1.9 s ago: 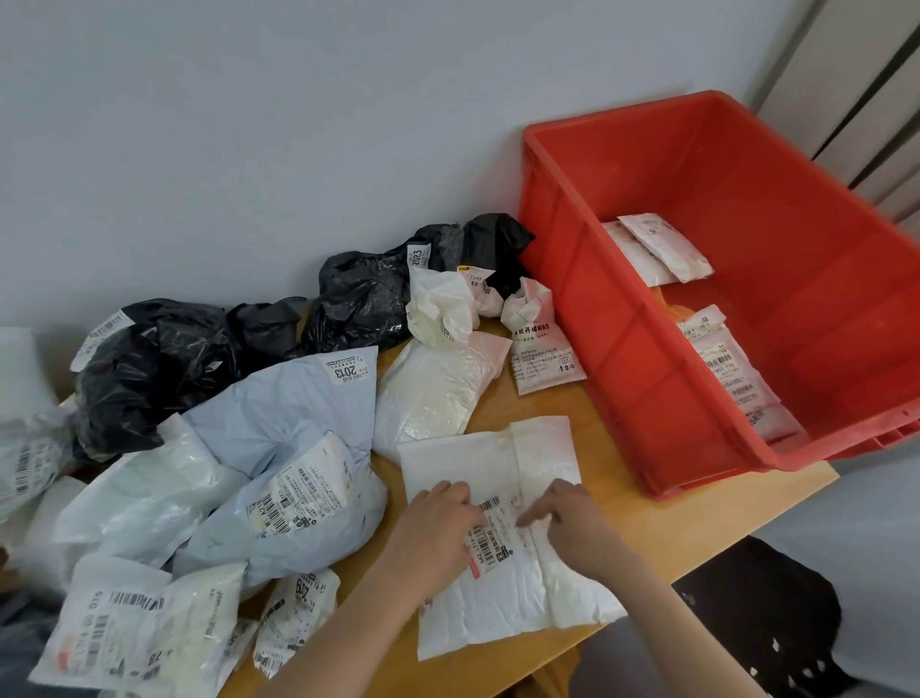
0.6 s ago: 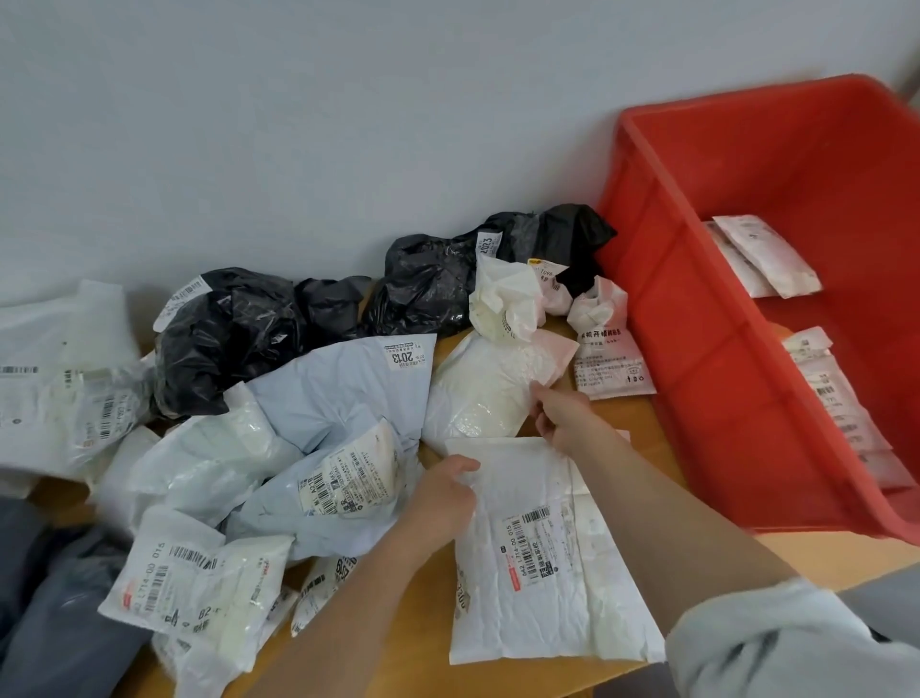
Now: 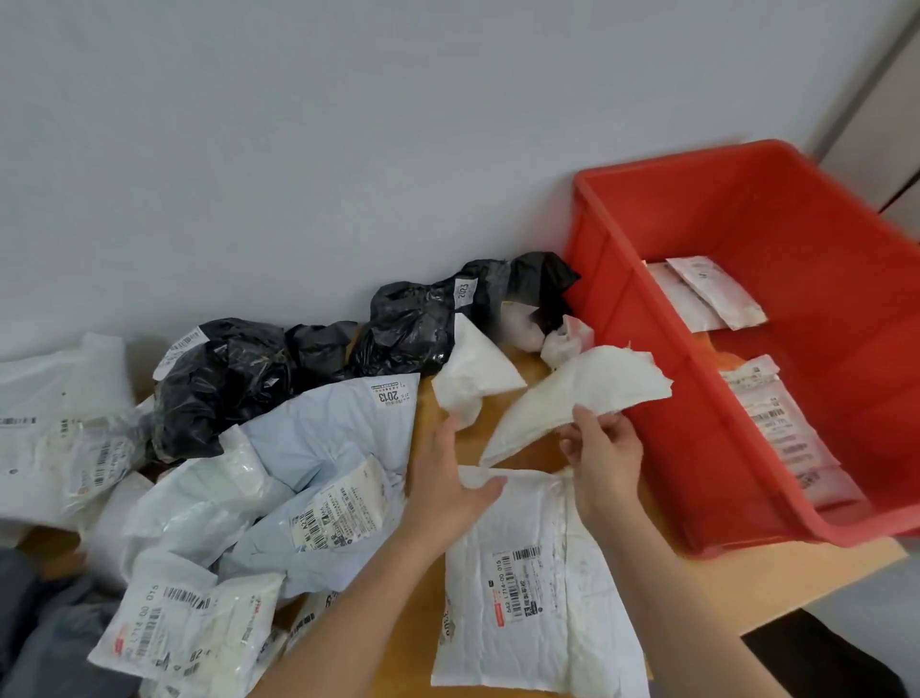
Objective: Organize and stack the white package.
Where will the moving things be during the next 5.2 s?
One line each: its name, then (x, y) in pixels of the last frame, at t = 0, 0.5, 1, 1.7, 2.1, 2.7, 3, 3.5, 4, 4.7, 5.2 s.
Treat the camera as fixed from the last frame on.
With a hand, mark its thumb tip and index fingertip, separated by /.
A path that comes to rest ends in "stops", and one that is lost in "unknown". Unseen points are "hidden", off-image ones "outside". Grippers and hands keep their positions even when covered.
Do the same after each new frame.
white bubble mailer with barcode labels: (575, 396) (523, 428) (532, 584) (531, 603) (528, 602) (517, 586) (529, 583) (510, 590) (512, 583) (545, 581) (550, 588)
left hand: (505, 472)/(467, 405) (511, 451)/(504, 429) (505, 473)/(493, 462) (508, 497)/(521, 500) (505, 488)/(522, 493) (483, 473)/(496, 493) (483, 468)/(497, 491) (457, 460)/(472, 483) (460, 460)/(476, 485) (517, 553)/(540, 527) (542, 538)/(546, 530)
right hand: (575, 408)/(591, 425) (573, 435)/(599, 415) (547, 555)/(553, 527) (593, 526)/(586, 509) (593, 492)/(564, 516) (595, 509)/(589, 516) (616, 496)/(603, 492) (563, 513)/(551, 524) (585, 488)/(570, 507) (567, 557)/(540, 537) (585, 522)/(560, 508)

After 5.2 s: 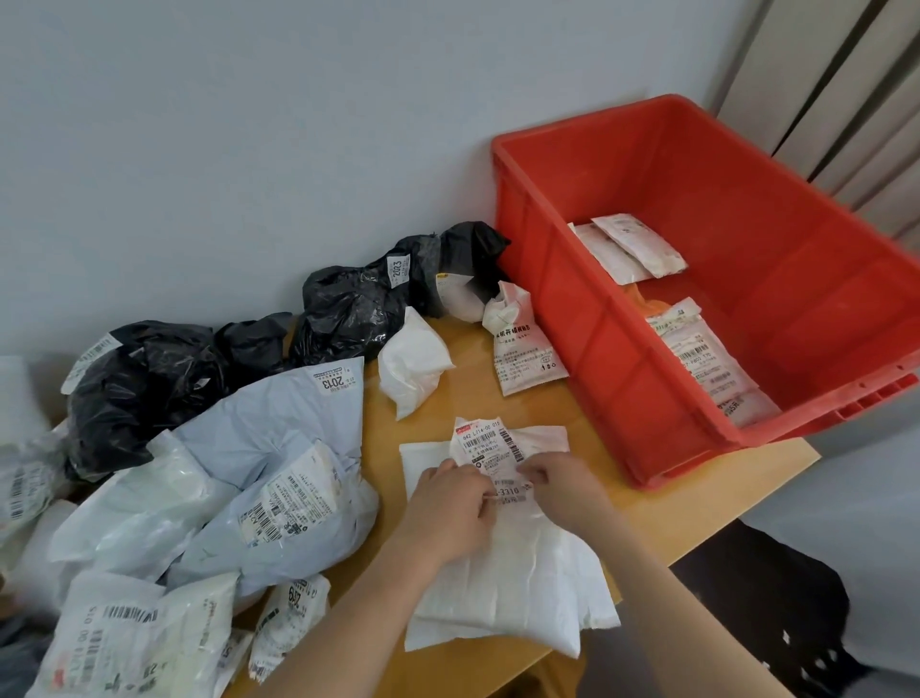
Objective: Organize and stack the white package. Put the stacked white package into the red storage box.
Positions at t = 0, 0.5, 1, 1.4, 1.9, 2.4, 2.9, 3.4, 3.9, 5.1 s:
large white padded mailer: (423, 463) (423, 463) (423, 463) (423, 463) (423, 463) (423, 463) (423, 463) (406, 487) (369, 392) (727, 150)
white bubble mailer with barcode labels: (506, 537) (508, 539) (504, 537) (509, 539) (511, 543) (508, 542) (498, 533) (494, 524) (468, 415) (694, 268)
left hand: (495, 493)/(500, 486) (496, 515)/(493, 524) (469, 581)/(471, 596) (466, 554)/(489, 520) (489, 540)/(498, 480) (466, 519)/(446, 495) (463, 519)/(433, 500) (447, 501)/(434, 506) (415, 417)/(407, 407) (706, 230)/(681, 230)
right hand: (538, 474)/(514, 465) (556, 498)/(519, 498) (563, 582)/(518, 601) (545, 533)/(507, 506) (530, 499)/(526, 466) (546, 511)/(566, 489) (534, 498)/(551, 462) (547, 493)/(562, 477) (530, 401)/(555, 368) (833, 208)/(833, 196)

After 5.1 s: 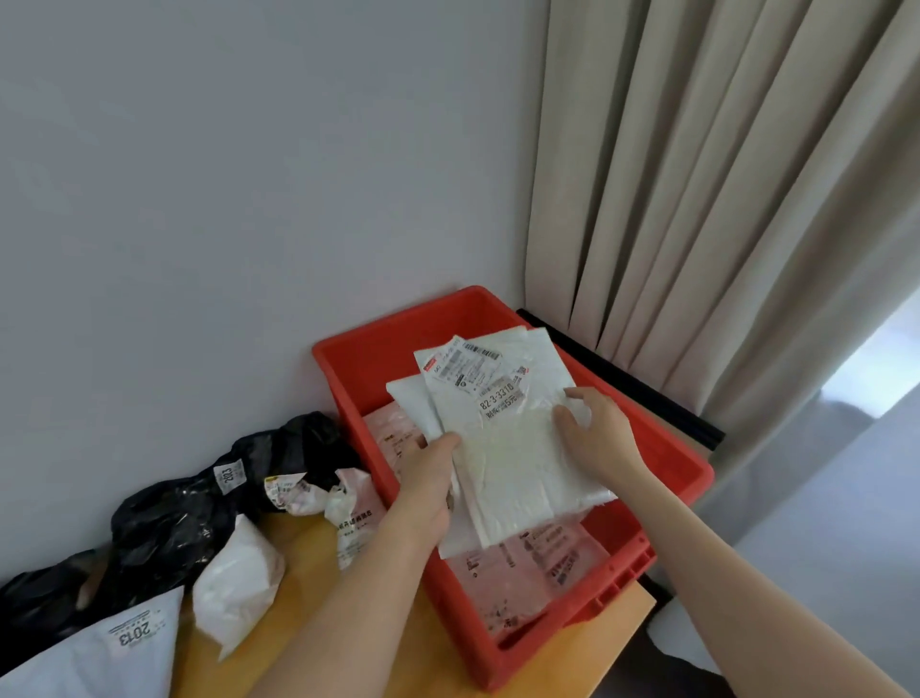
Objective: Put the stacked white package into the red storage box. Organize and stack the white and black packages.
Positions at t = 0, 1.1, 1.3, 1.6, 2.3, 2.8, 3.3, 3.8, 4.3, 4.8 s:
large white padded mailer: (420, 410) (486, 489) (490, 479) (527, 540) (507, 544) stops
white bubble mailer with barcode labels: (510, 432) (548, 508) (549, 503) (548, 504) (574, 484) stops
small white package with yellow-marked label: (237, 583) (237, 583) (237, 583) (237, 583) (237, 583) (237, 583) (237, 583) (244, 606) (229, 610) (231, 651)
left hand: (464, 438)/(454, 432) (531, 524)/(532, 507) (531, 526)/(542, 493) (511, 508)/(521, 497) (387, 474)/(411, 451) (224, 582)/(249, 549) (171, 657)/(180, 619) (180, 671)/(188, 627) (234, 654)/(191, 585) (224, 651)/(214, 602)
right hand: (559, 407)/(565, 390) (582, 500)/(555, 476) (575, 494)/(536, 470) (578, 503)/(535, 490) (464, 452)/(438, 430) (326, 511)/(301, 497) (269, 620)/(256, 562) (266, 612)/(268, 579) (249, 619)/(236, 587) (186, 644)/(187, 637)

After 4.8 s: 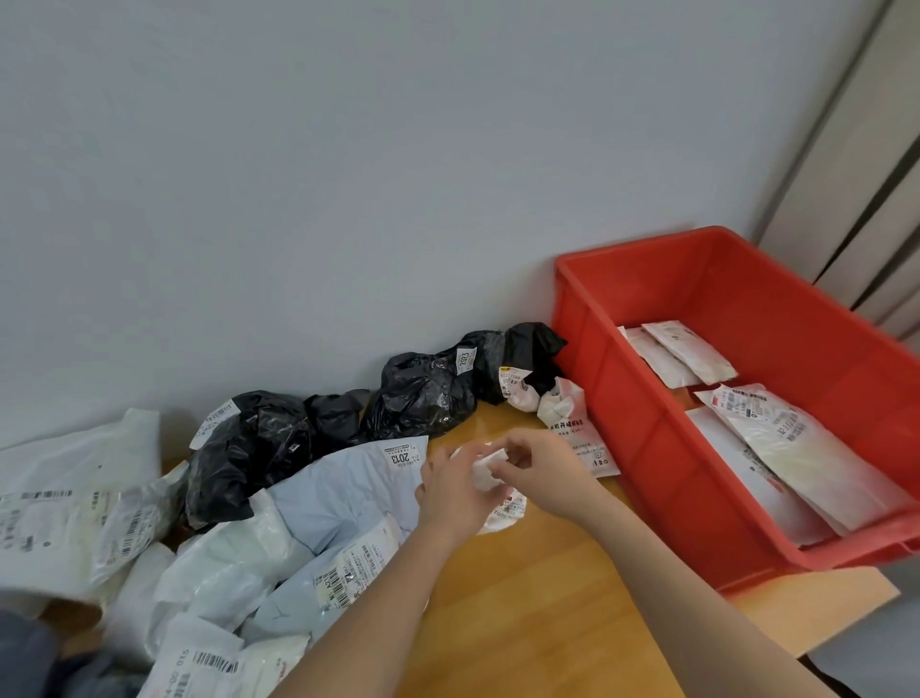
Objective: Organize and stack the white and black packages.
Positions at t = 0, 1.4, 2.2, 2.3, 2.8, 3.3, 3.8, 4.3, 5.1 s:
small white package with yellow-marked label: (496, 486) (491, 455) (509, 471) (511, 472) (506, 473) (508, 463) (500, 460) (500, 468) (510, 509)
left hand: (507, 480)/(492, 443) (449, 449)/(456, 447) (470, 460)/(479, 471) (469, 460)/(478, 469) (444, 453)/(455, 460) (462, 452)/(466, 458) (484, 484)/(487, 476) (460, 506)/(473, 480) (452, 459)/(419, 445)
right hand: (493, 461)/(489, 457) (513, 467)/(510, 456) (558, 471)/(554, 470) (569, 474)/(558, 472) (584, 471)/(571, 466) (547, 460)/(534, 463) (557, 456)/(538, 461) (568, 458)/(557, 459) (574, 487)/(568, 489)

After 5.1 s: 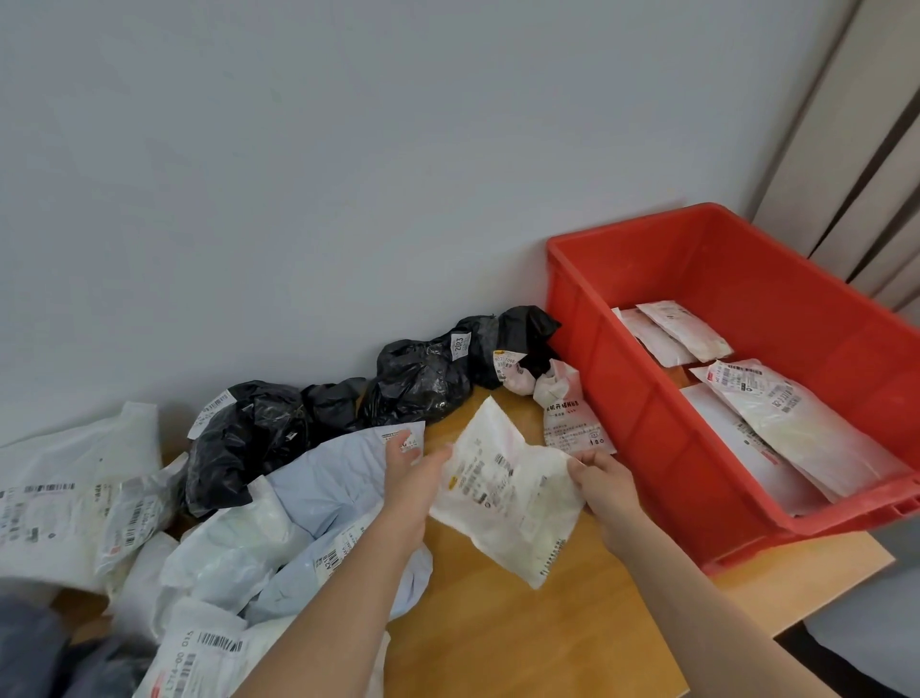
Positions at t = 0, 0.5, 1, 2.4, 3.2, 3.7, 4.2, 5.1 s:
small white package with yellow-marked label: (506, 489) (520, 536) (519, 532) (510, 542) (515, 536) (517, 536) (511, 561) (511, 561)
narrow white pouch with printed text: (571, 413) (571, 413) (571, 413) (571, 413) (571, 413) (552, 441) (531, 474) (510, 468)
left hand: (446, 440)/(414, 428) (473, 461)/(473, 464) (462, 471)/(467, 460) (497, 575)/(486, 491) (499, 531)/(489, 488) (503, 519)/(485, 493) (495, 448)/(471, 448) (473, 432)/(452, 432)
right hand: (568, 464)/(562, 467) (560, 473)/(554, 476) (591, 518)/(587, 520) (522, 564)/(516, 488) (553, 448)/(547, 462) (560, 492)/(553, 483) (561, 516)/(554, 501) (552, 466)/(546, 464)

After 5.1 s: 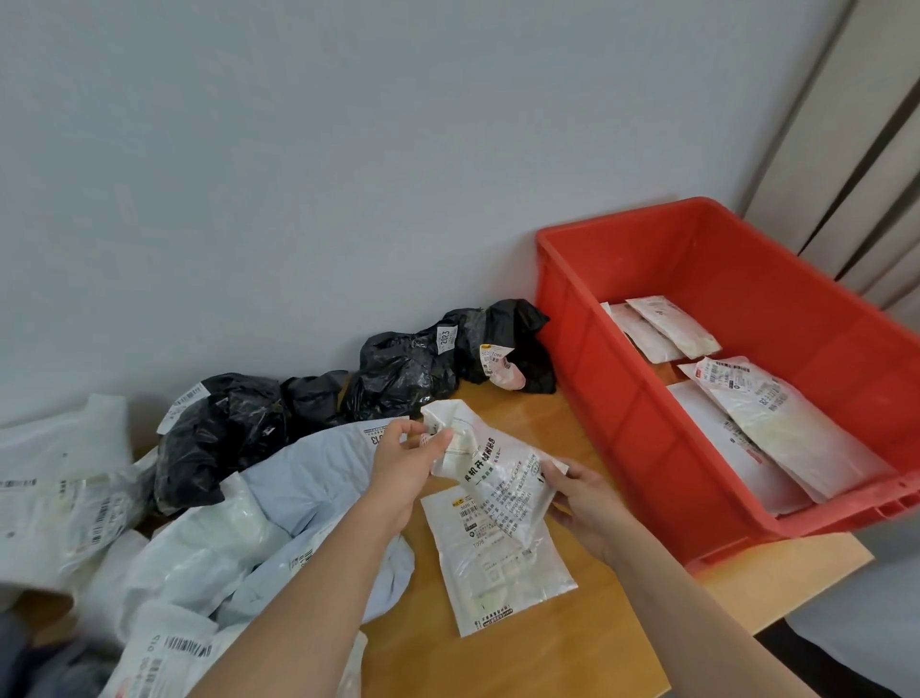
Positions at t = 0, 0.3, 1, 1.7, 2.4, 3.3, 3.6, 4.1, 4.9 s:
small white package with yellow-marked label: (496, 558) (496, 558) (496, 558) (496, 558) (496, 558) (496, 558) (496, 558) (496, 558) (523, 526)
narrow white pouch with printed text: (493, 468) (490, 468) (496, 472) (496, 488) (499, 491) (515, 495) (500, 537) (481, 551) (481, 549)
left hand: (456, 429)/(435, 428) (435, 433)/(428, 437) (400, 448)/(406, 449) (423, 443)/(423, 438) (433, 408)/(434, 415) (495, 482)/(489, 473) (451, 493)/(473, 505) (483, 603)/(462, 502) (491, 602)/(450, 490)
right hand: (537, 464)/(531, 462) (541, 464)/(536, 463) (556, 483)/(561, 480) (552, 507)/(549, 506) (512, 478)/(498, 497) (504, 492)/(487, 503) (505, 505)/(517, 479) (492, 589)/(494, 500) (536, 532)/(511, 486)

